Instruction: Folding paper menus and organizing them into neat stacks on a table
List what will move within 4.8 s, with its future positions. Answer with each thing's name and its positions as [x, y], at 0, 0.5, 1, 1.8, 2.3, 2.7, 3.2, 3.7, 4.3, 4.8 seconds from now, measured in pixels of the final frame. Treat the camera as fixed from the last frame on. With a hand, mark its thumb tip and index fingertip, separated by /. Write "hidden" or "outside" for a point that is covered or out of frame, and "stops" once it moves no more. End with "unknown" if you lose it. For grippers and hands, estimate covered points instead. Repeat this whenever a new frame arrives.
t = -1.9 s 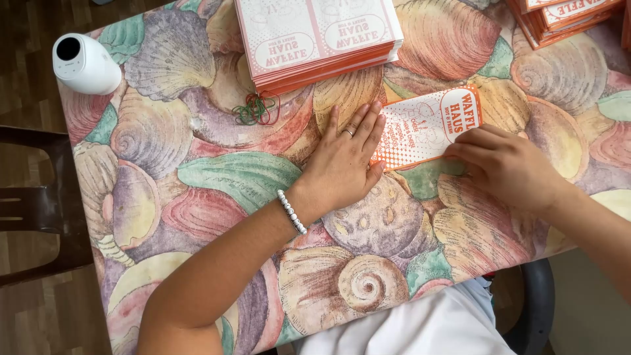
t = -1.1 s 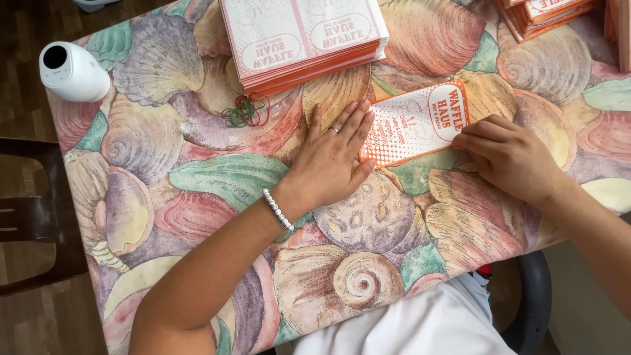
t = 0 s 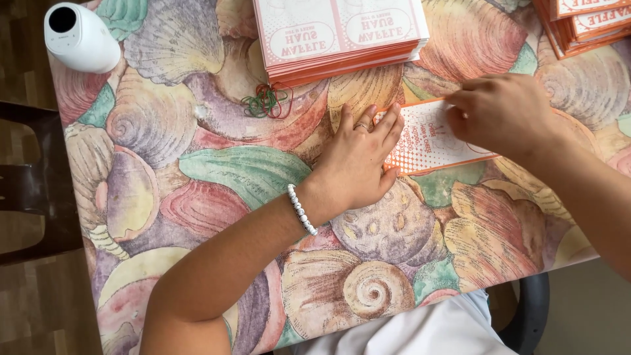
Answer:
folded orange and white Waffle Haus paper: [440, 134] [443, 131] [441, 133] [446, 135] [480, 64] [522, 34] outside stops
two-panel Waffle Haus paper sheet: [340, 18] [340, 18] [340, 18] [340, 18] [340, 18] [340, 18] [340, 18] outside outside outside
left hand: [401, 171]/[402, 117] [400, 170]/[409, 116] [402, 172]/[399, 119] [397, 118]/[389, 104] [417, 47]/[398, 55] [204, 275]/[179, 165] [150, 136]/[165, 111] [99, 175]/[114, 167] outside outside/[229, 3]
right hand: [451, 95]/[459, 118] [471, 152]/[456, 148] [474, 154]/[454, 139] [465, 97]/[446, 98] [535, 39]/[523, 36] unknown

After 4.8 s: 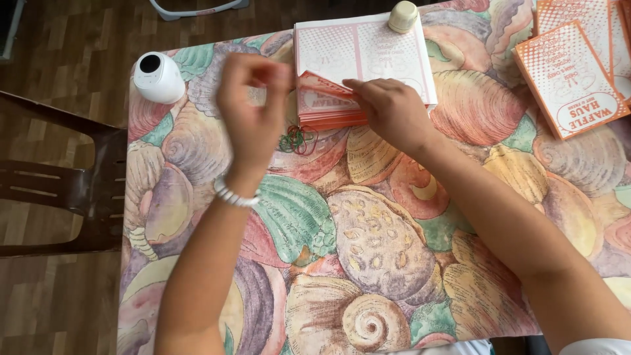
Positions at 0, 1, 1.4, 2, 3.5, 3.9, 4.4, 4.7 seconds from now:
two-panel Waffle Haus paper sheet: [360, 63] [363, 61] [363, 62] [363, 61] [341, 92] [331, 97] [382, 109] [399, 130]
small cream bottle: [402, 17] [402, 17] [402, 17] [402, 17] [402, 17] [411, 21] [400, 30] [400, 30]
left hand: [278, 68]/[275, 71] [315, 89]/[311, 87] [313, 88]/[314, 83] [318, 89]/[306, 64] [294, 86]/[295, 91] [276, 87]/[271, 101] [310, 95]/[313, 96] [324, 109]/[325, 122]
right hand: [357, 93]/[345, 84] [354, 96]/[364, 95] [347, 105]/[346, 93] [352, 94]/[355, 91] [349, 87]/[355, 63] [389, 11]/outside [435, 103]/[443, 81] [448, 123]/[455, 107]

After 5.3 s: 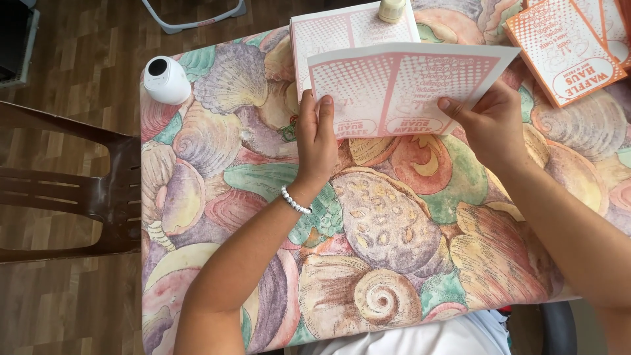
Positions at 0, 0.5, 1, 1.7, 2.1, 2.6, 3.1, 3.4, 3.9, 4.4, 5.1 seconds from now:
two-panel Waffle Haus paper sheet: [390, 93] [396, 95] [396, 95] [397, 92] [392, 92] [424, 200] [415, 192] stops
left hand: [325, 99]/[330, 108] [324, 102]/[326, 109] [328, 106]/[330, 111] [329, 105]/[332, 110] [328, 106]/[333, 106] [332, 154]/[333, 135] [354, 154]/[357, 148] [351, 156]/[354, 155] [343, 152]/[345, 163] [359, 157]/[349, 168] [349, 158]/[346, 177]
right hand: [441, 103]/[447, 84] [439, 104]/[445, 92] [438, 104]/[443, 91] [445, 79]/[518, 4] [380, 52]/[395, 57] [400, 133]/[398, 136] [390, 146]/[389, 147] [388, 144]/[389, 143] [415, 144]/[388, 148] [405, 158]/[390, 153] [406, 160]/[375, 153]

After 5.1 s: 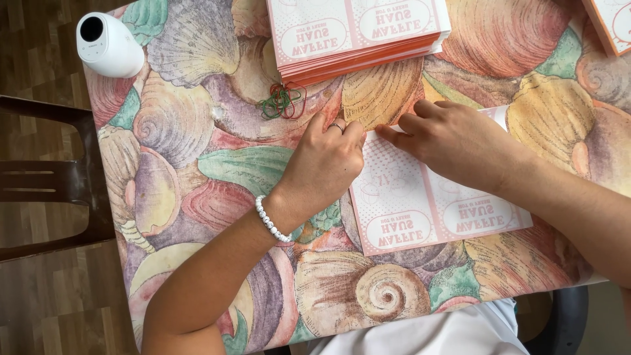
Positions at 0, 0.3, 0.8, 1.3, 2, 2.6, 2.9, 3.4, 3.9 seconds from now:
left hand: [347, 140]/[344, 163] [348, 138]/[344, 161] [355, 140]/[348, 158] [339, 141]/[335, 152] [371, 167]/[376, 132] [371, 153]/[399, 127] [381, 159]/[398, 129] [398, 152]/[426, 119] [414, 151]/[423, 128]
right hand: [417, 137]/[379, 130] [414, 138]/[375, 132] [415, 139]/[383, 130] [416, 136]/[377, 130] [418, 136]/[409, 129] [440, 129]/[439, 127] [453, 130]/[439, 123] [479, 122]/[449, 115] [489, 119]/[469, 118]

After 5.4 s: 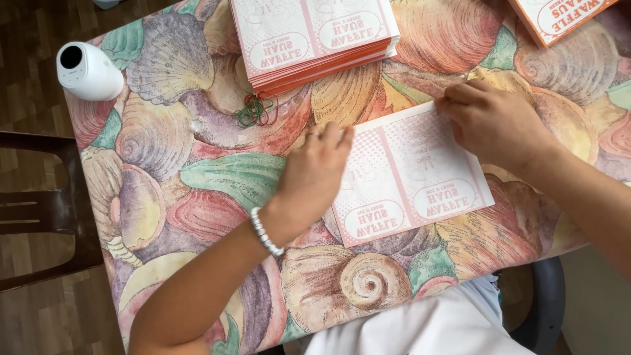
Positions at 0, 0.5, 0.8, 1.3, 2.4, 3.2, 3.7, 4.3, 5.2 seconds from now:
two-panel Waffle Haus paper sheet: [397, 174] [398, 174] [399, 173] [404, 170] [379, 127] [392, 182] stops
left hand: [328, 153]/[350, 128] [330, 156]/[338, 137] [391, 147]/[376, 113] [410, 140]/[400, 128] [372, 129]/[358, 142] [300, 148]/[296, 140] [335, 171]/[321, 137] stops
right hand: [450, 115]/[433, 107] [420, 119]/[411, 120] [456, 100]/[451, 115] [511, 60]/[488, 56] [321, 80]/[332, 75] [326, 113]/[324, 112] [328, 126]/[325, 121] [334, 129]/[333, 128] [349, 134]/[356, 138]

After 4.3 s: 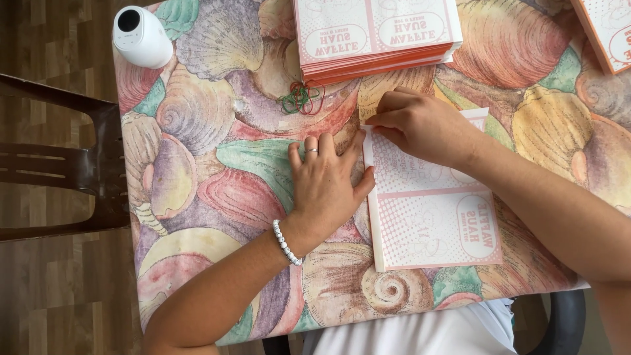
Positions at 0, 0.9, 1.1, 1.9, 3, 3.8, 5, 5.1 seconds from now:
left hand: [370, 173]/[360, 133] [369, 171]/[361, 136] [368, 171]/[361, 134] [370, 172]/[360, 131] [371, 173]/[383, 128] [384, 163]/[417, 122] [401, 155]/[420, 126] [400, 154]/[418, 127]
right hand: [377, 130]/[376, 129] [392, 137]/[398, 142] [392, 136]/[398, 141] [389, 138]/[395, 141] [409, 134]/[413, 139] [466, 133]/[452, 129] [496, 137]/[481, 130] [502, 126]/[491, 129]

